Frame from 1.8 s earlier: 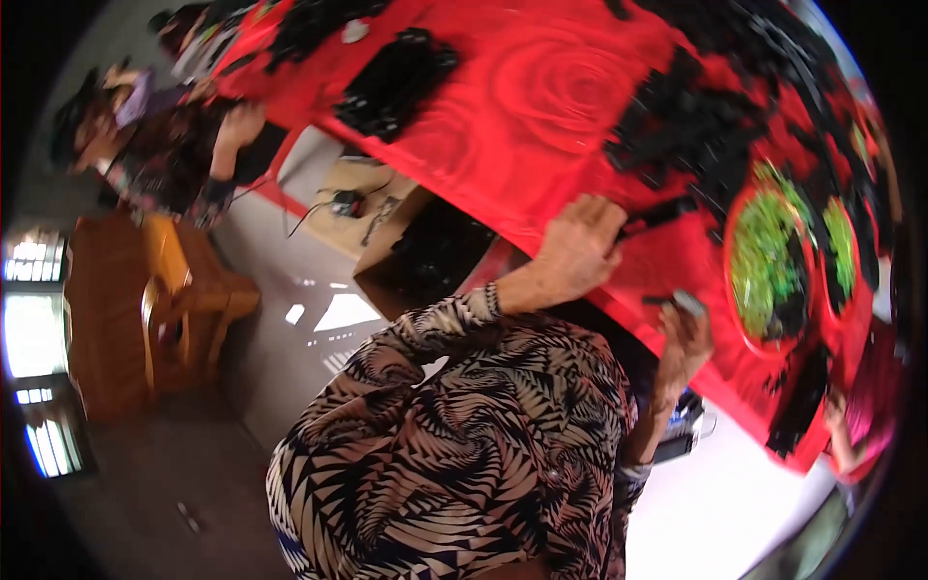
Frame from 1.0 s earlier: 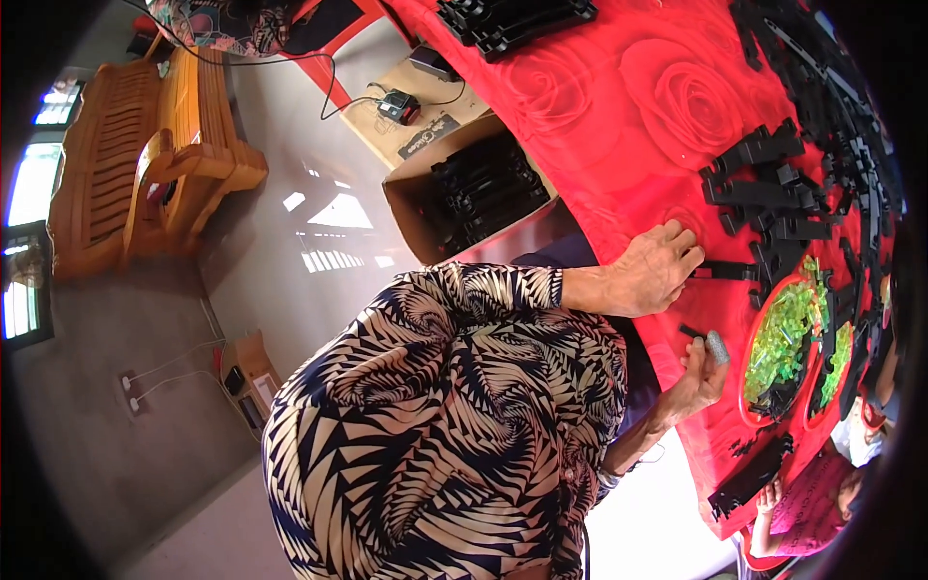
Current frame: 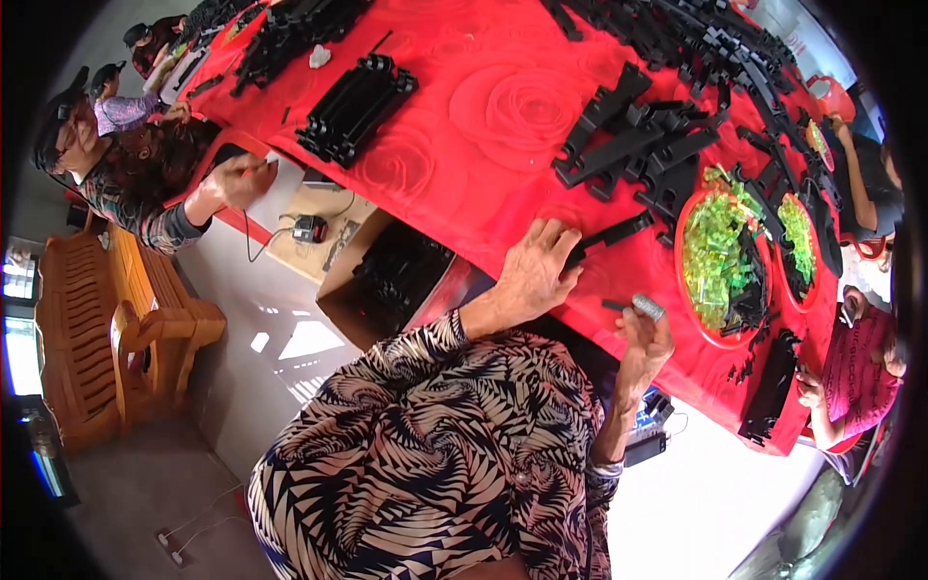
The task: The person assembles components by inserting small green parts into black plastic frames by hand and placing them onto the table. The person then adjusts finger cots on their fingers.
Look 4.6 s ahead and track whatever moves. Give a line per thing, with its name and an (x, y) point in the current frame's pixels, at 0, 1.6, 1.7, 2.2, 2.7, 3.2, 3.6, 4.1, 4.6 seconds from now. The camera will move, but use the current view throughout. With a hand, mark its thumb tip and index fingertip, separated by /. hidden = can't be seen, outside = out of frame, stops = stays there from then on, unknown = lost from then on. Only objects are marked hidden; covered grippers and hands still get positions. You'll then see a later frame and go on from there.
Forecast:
left hand: (574, 270)/(575, 237) (581, 275)/(576, 227) (586, 279)/(580, 231) (590, 271)/(569, 216) (366, 126)/(282, 94) outside (522, 168)/(505, 118) (563, 275)/(567, 239) (564, 279)/(571, 241)
right hand: (627, 312)/(637, 298) (660, 318)/(640, 302) (654, 317)/(642, 302) (633, 308)/(639, 296) (638, 307)/(645, 296) (631, 309)/(639, 298) stops

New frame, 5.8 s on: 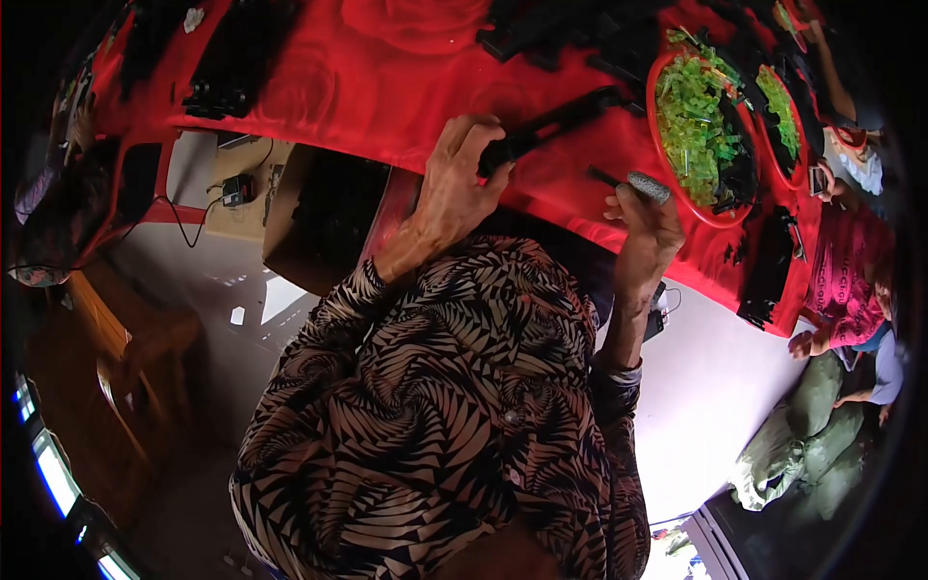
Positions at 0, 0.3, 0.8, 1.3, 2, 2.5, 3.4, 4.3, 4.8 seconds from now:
long black plastic frame: (548, 125) (550, 128) (557, 121) (507, 114) (503, 126) (582, 162) (570, 195) (540, 171) (555, 182)
small black plastic strip: (605, 178) (609, 174) (618, 175) (590, 160) (557, 93) (549, 90) stops
left hand: (504, 164)/(499, 134) (505, 168)/(503, 135) (524, 157)/(522, 118) (503, 164)/(497, 120) (486, 151)/(500, 139) (555, 194)/(551, 173) (551, 202)/(566, 205) (513, 158)/(534, 186) (528, 179)/(553, 196)
right hand: (624, 192)/(634, 178) (624, 185)/(634, 171) (617, 179)/(631, 163) (605, 165)/(613, 156) (571, 95)/(580, 87) (600, 158)/(611, 136) (584, 179)/(588, 168) (681, 159)/(693, 158) (653, 198)/(661, 179)

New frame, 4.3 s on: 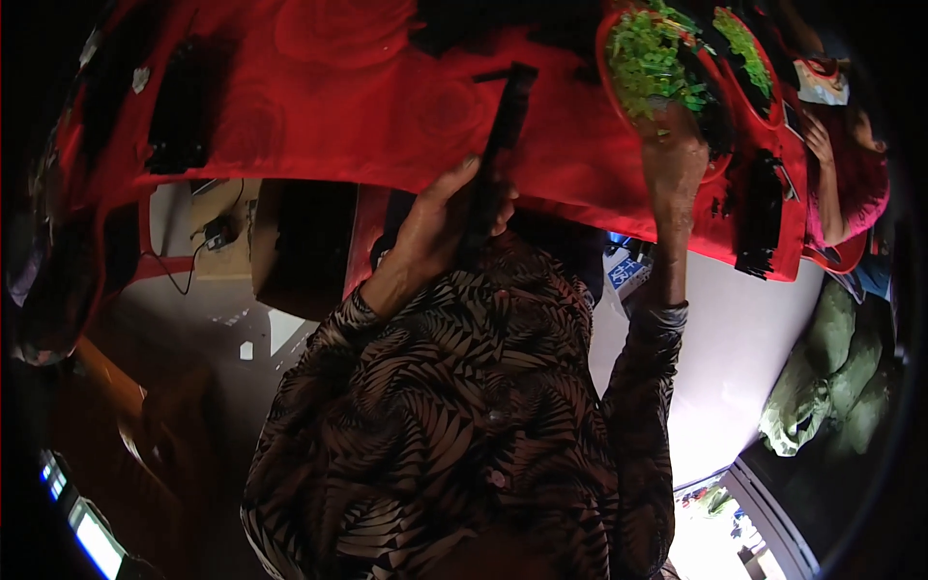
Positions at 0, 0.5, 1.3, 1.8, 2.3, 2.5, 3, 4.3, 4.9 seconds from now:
long black plastic frame: (494, 162) (515, 169) (511, 193) (517, 189) (516, 189) (515, 190) (515, 190) (513, 184) (517, 195)
small translucent green vial: hidden (597, 180) (519, 197) hidden hidden hidden (523, 193) hidden (512, 200)
left hand: (465, 155)/(494, 178) (485, 172)/(516, 184) (482, 193)/(510, 202) (490, 196)/(507, 203) (493, 195)/(505, 194) (493, 193)/(505, 195) (491, 196)/(505, 197) (485, 190)/(495, 198) (493, 217)/(501, 203)
right hand: (645, 118)/(659, 115) (618, 167)/(623, 145) (529, 183)/(542, 176) (524, 190)/(536, 188) (524, 191)/(536, 191) (525, 194)/(535, 189) (536, 199)/(537, 195) (516, 222)/(519, 212) (592, 211)/(624, 190)

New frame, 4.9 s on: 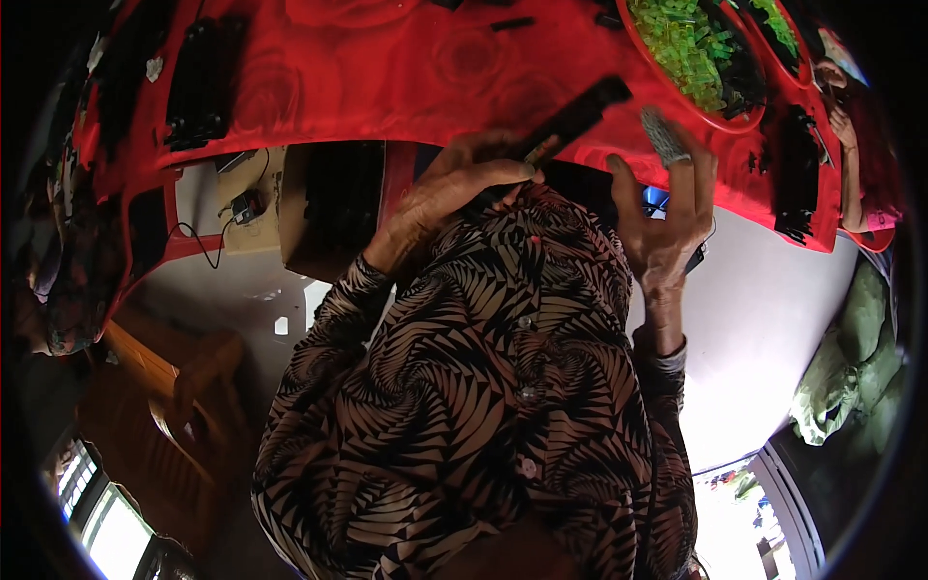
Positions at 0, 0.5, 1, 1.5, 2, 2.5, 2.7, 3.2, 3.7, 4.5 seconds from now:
long black plastic frame: (548, 141) (515, 192) (510, 205) (514, 213) (515, 203) (553, 174) (548, 163) (546, 147) (549, 147) (557, 138)
small translucent green vial: (542, 146) hidden hidden hidden hidden (556, 172) (550, 160) (551, 145) hidden hidden
left hand: (523, 163)/(531, 151) (516, 206)/(519, 191) (507, 218)/(507, 203) (506, 226)/(507, 213) (508, 218)/(528, 184) (538, 161)/(550, 171) (531, 152)/(552, 168) (526, 142)/(553, 155) (533, 149)/(542, 156) (536, 148)/(552, 155)
right hand: (626, 155)/(658, 133) (549, 206)/(562, 187) (536, 223)/(553, 201) (538, 229)/(551, 203) (542, 213)/(555, 190) (597, 128)/(602, 90) (612, 140)/(621, 118) (563, 174)/(570, 153) (557, 174)/(562, 146) (572, 164)/(575, 143)

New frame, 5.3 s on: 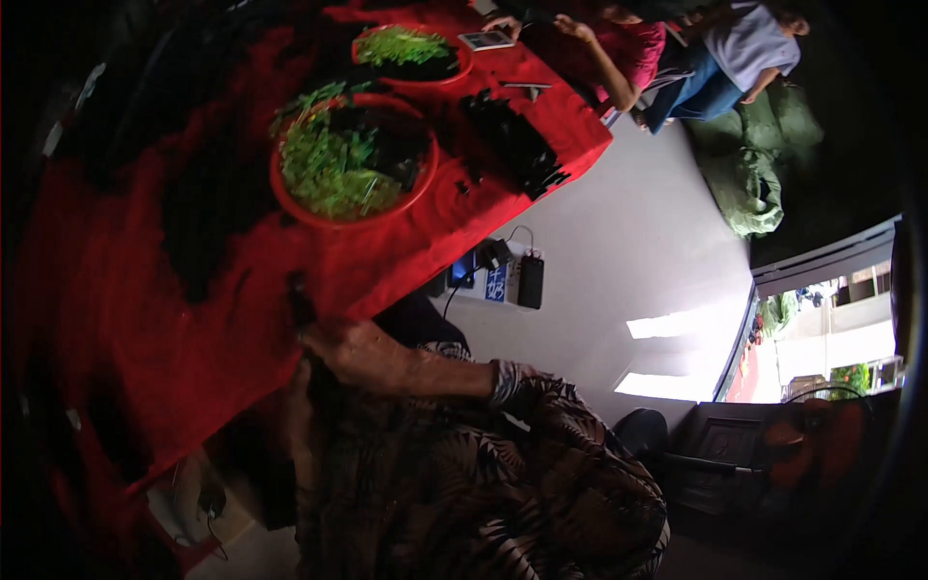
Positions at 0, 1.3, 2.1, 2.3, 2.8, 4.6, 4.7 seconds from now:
long black plastic frame: (307, 331) (325, 327) (327, 325) (326, 324) (326, 323) (348, 344) (349, 346)
left hand: (306, 366)/(317, 351) (317, 333)/(334, 328) (321, 335)/(333, 329) (318, 331)/(331, 329) (316, 330)/(329, 329) (332, 346)/(339, 345) (333, 348)/(341, 347)
right hand: (333, 356)/(307, 338) (326, 324)/(310, 309) (336, 336)/(319, 317) (344, 346)/(315, 321) (353, 356)/(319, 323) (376, 341)/(355, 308) (379, 345)/(360, 316)

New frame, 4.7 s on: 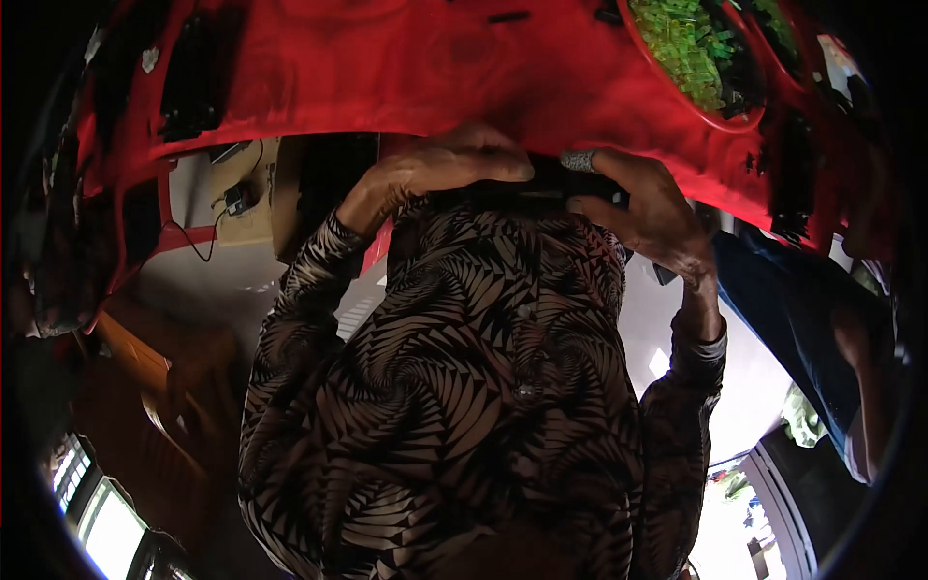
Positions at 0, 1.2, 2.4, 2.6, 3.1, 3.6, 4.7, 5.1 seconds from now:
long black plastic frame: (544, 178) (501, 207) (529, 207) (532, 202) (510, 194) (409, 118) (442, 110) (469, 107)
small black plastic strip: (508, 17) (508, 17) (508, 17) (508, 17) (508, 17) (508, 17) (526, 67) (542, 79)
small translucent green vial: hidden hidden hidden hidden hidden (410, 116) (445, 111) (473, 107)
left hand: (531, 166)/(524, 170) (536, 191)/(523, 202) (513, 216)/(521, 191) (514, 214)/(520, 191) (506, 212)/(510, 189) (398, 138)/(418, 128) (416, 122)/(449, 110) (441, 115)/(477, 111)
right hand: (579, 203)/(582, 160) (547, 223)/(562, 204) (542, 215)/(555, 193) (544, 214)/(555, 194) (538, 178)/(536, 137) (515, 17)/(538, 11) (543, 70)/(546, 55) (557, 85)/(560, 70)

